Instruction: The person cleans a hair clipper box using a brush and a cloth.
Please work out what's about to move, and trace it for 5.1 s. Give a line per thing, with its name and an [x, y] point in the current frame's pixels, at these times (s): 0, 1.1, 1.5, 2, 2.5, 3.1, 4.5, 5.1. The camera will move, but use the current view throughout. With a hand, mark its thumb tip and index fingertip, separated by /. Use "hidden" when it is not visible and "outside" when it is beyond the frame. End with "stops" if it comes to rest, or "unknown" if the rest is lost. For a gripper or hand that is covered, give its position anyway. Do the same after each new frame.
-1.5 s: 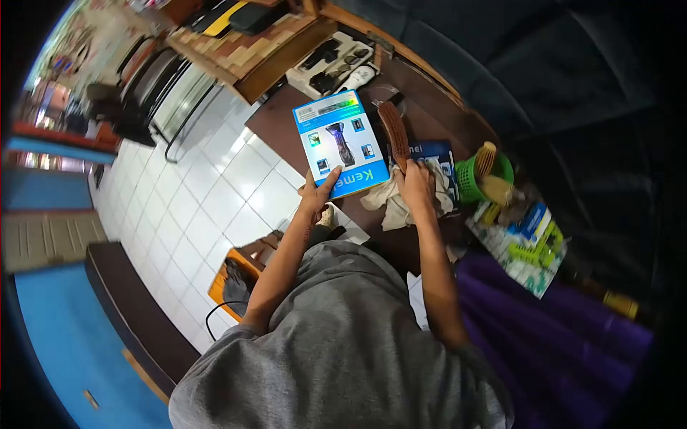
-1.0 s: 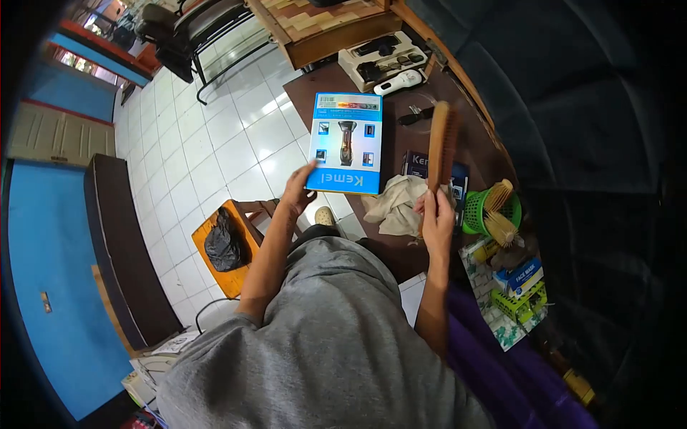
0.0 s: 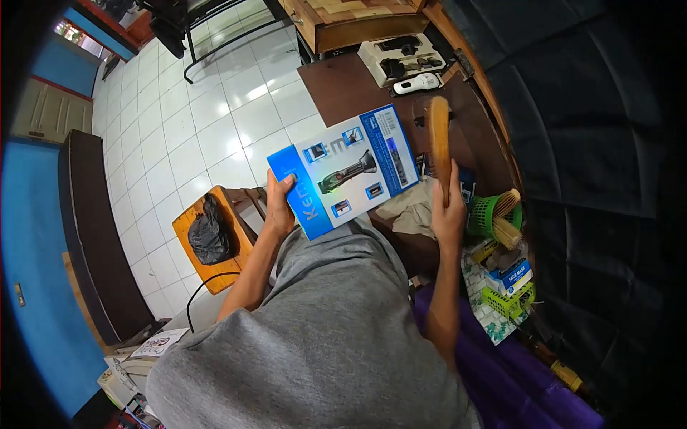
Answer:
blue and white Kemei clipper box with yellow ends: [343, 173] [352, 163] [341, 145] [351, 156] [366, 162] [363, 177] [351, 128] [379, 137]
long wooden brush: [441, 147] [363, 191] [329, 222] [339, 195] [392, 154] [432, 160] [320, 235] [369, 181]
left hand: [291, 178]/[293, 165] [285, 170]/[293, 161] [272, 163]/[282, 159] [276, 155]/[286, 149] [296, 168]/[304, 143] [338, 228]/[313, 159] [274, 159]/[294, 149] [281, 152]/[320, 152]
right hand: [436, 181]/[449, 163] [388, 234]/[396, 203] [373, 254]/[372, 226] [372, 239]/[375, 207] [404, 209]/[422, 179] [452, 212]/[459, 185] [368, 256]/[373, 231] [398, 226]/[413, 198]

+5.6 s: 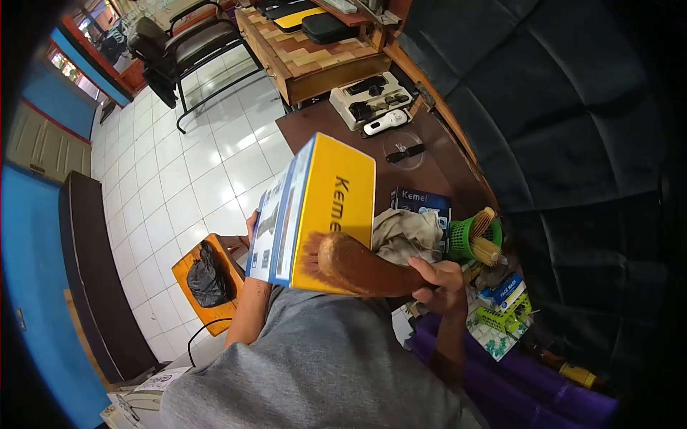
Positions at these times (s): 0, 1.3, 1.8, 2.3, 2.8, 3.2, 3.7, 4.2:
blue and white Kemei clipper box with yellow ends: [317, 218] [324, 216] [334, 190] [353, 183] [357, 181] [359, 180] [367, 216] [359, 218]
long wooden brush: [367, 268] [407, 191] [371, 206] [327, 231] [340, 214] [351, 214] [369, 247] [363, 239]
left hand: [253, 212]/[282, 203] [269, 194]/[270, 179] [346, 194]/[308, 142] [350, 235]/[316, 176] [353, 231]/[324, 181] [350, 225]/[315, 182] [343, 262]/[354, 232] [332, 260]/[330, 246]
right hand: [418, 288]/[410, 257] [424, 236]/[432, 213] [390, 252]/[396, 225] [369, 268]/[369, 233] [392, 239]/[389, 208] [390, 248]/[388, 218] [397, 285]/[402, 258] [392, 271]/[395, 249]

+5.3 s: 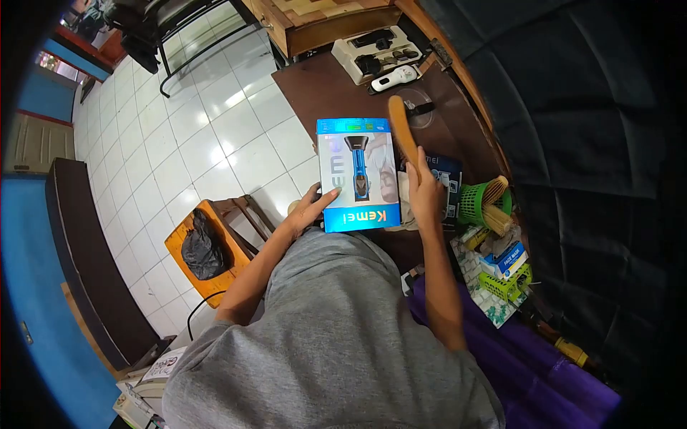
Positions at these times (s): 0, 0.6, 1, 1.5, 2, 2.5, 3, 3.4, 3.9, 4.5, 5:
blue and white Kemei clipper box with yellow ends: [359, 174] [346, 165] [345, 147] [347, 146] [349, 151] [357, 166] [349, 183] [298, 183] [291, 182] [302, 163] [339, 152]
long wooden brush: [405, 133] [409, 132] [433, 137] [437, 141] [442, 139] [451, 146] [434, 164] [396, 173] [385, 167] [403, 155] [373, 159]
left hand: [338, 191]/[322, 185] [333, 182]/[309, 155] [331, 194]/[292, 152] [338, 192]/[305, 151] [337, 195]/[305, 155] [338, 202]/[314, 160] [334, 206]/[327, 172] [288, 212]/[285, 201] [286, 212]/[285, 201] [297, 194]/[301, 184] [333, 171]/[338, 171]
right hand: [408, 167]/[418, 149] [429, 185]/[435, 159] [439, 191]/[451, 162] [445, 187]/[456, 162] [449, 185]/[462, 159] [460, 195]/[470, 171] [441, 215]/[445, 194] [405, 213]/[410, 196] [392, 196]/[397, 185] [410, 195]/[412, 181] [383, 198]/[393, 177]

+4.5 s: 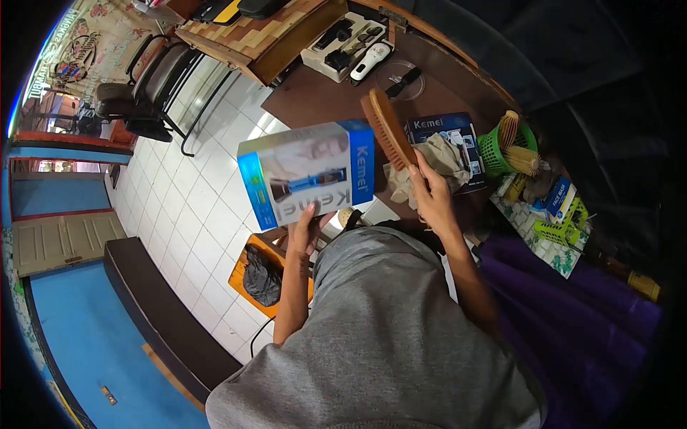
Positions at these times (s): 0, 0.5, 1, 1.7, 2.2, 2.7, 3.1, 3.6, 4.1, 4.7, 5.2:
blue and white Kemei clipper box with yellow ends: [307, 175] [339, 152] [344, 147] [343, 147] [346, 147] [357, 149] [361, 167] [358, 180] [325, 163] [374, 179] [405, 204]
long wooden brush: [391, 131] [369, 146] [393, 133] [388, 111] [420, 117] [326, 206] [423, 133] [395, 170] [433, 129] [407, 201] [408, 83]
left hand: [310, 203]/[316, 193] [337, 171]/[348, 169] [289, 186]/[309, 180] [293, 171]/[308, 170] [296, 167]/[300, 168] [298, 168]/[327, 172] [297, 188]/[336, 189] [293, 200]/[330, 195] [311, 194]/[339, 182] [329, 165]/[363, 152] [341, 154]/[380, 139]
right hand: [411, 168]/[412, 153] [392, 180]/[395, 156] [406, 172]/[413, 149] [393, 144]/[400, 123] [424, 149]/[433, 133] [374, 233]/[364, 209] [462, 185]/[467, 155] [451, 203]/[443, 165] [469, 191]/[467, 161] [499, 220]/[494, 172] [446, 188]/[456, 135]

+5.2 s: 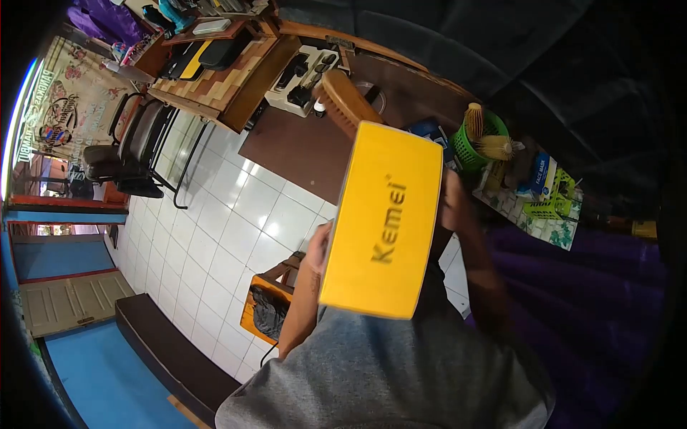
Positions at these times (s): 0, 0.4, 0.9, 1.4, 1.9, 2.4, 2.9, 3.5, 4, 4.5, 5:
blue and white Kemei clipper box with yellow ends: [383, 221] [311, 254] [301, 245] [304, 238] [285, 249] [290, 235] [310, 234] [314, 219] [311, 180] [357, 198] [354, 200]
long wooden brush: [354, 109] [323, 143] [335, 180] [360, 179] [330, 190] [313, 246] [369, 144] [333, 158] hidden hidden hidden
beige cloth: [408, 176] [408, 176] [408, 176] [408, 176] [408, 176] [408, 176] [408, 176] [408, 176] [416, 178] [343, 213] [357, 213]
left hand: [313, 187]/[347, 165] [287, 207]/[323, 179] [274, 187]/[307, 162] [273, 209]/[302, 183] [260, 227]/[286, 202] [247, 247]/[268, 222] [261, 247]/[285, 222] [274, 247]/[291, 224] [282, 195]/[295, 183] [334, 211]/[320, 187] [332, 209]/[317, 178]
right hand: [412, 198]/[410, 147] [366, 209]/[367, 167] [385, 221]/[382, 191] [405, 213]/[401, 187] [376, 224]/[371, 199] [365, 267]/[354, 239] [390, 173]/[394, 156] [362, 195]/[352, 174] [398, 192]/[404, 169] [367, 231]/[356, 202] [381, 239]/[389, 222]

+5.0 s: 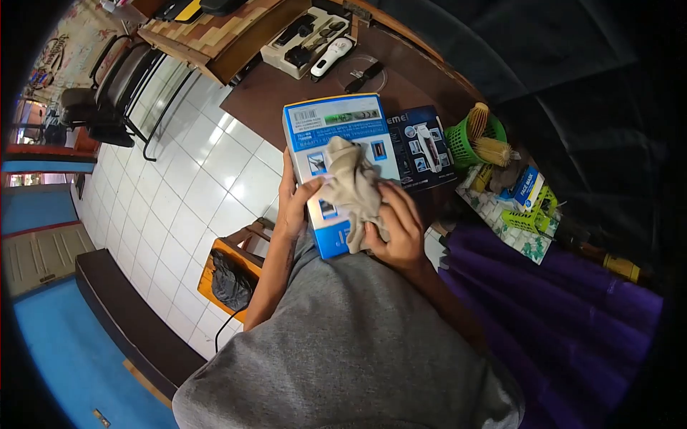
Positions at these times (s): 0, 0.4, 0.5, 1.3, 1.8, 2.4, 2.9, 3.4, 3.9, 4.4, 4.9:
blue and white Kemei clipper box with yellow ends: [343, 175] [399, 170] [399, 172] stops
beige cloth: [352, 190] [424, 145] [420, 144] [417, 187] [385, 164] [388, 155] [394, 134] [411, 135] [381, 181] [401, 143] [394, 174]
left hand: [319, 181]/[306, 144] [374, 158]/[366, 133] [372, 153]/[368, 137] [358, 168]/[361, 161] [353, 166]/[359, 162] [351, 174]/[357, 166] [356, 167]/[369, 171] [353, 172]/[360, 169] [360, 184]/[366, 179] [356, 169]/[372, 178] [355, 176]/[363, 178]
right hand: [367, 221]/[379, 204] [426, 143]/[430, 118] [414, 164]/[417, 138] [405, 196]/[418, 179] [369, 178]/[372, 153] [365, 162]/[370, 135] [366, 127]/[372, 106] [390, 123]/[400, 103] [363, 204]/[363, 179] [380, 129]/[385, 105] [372, 183]/[372, 157]

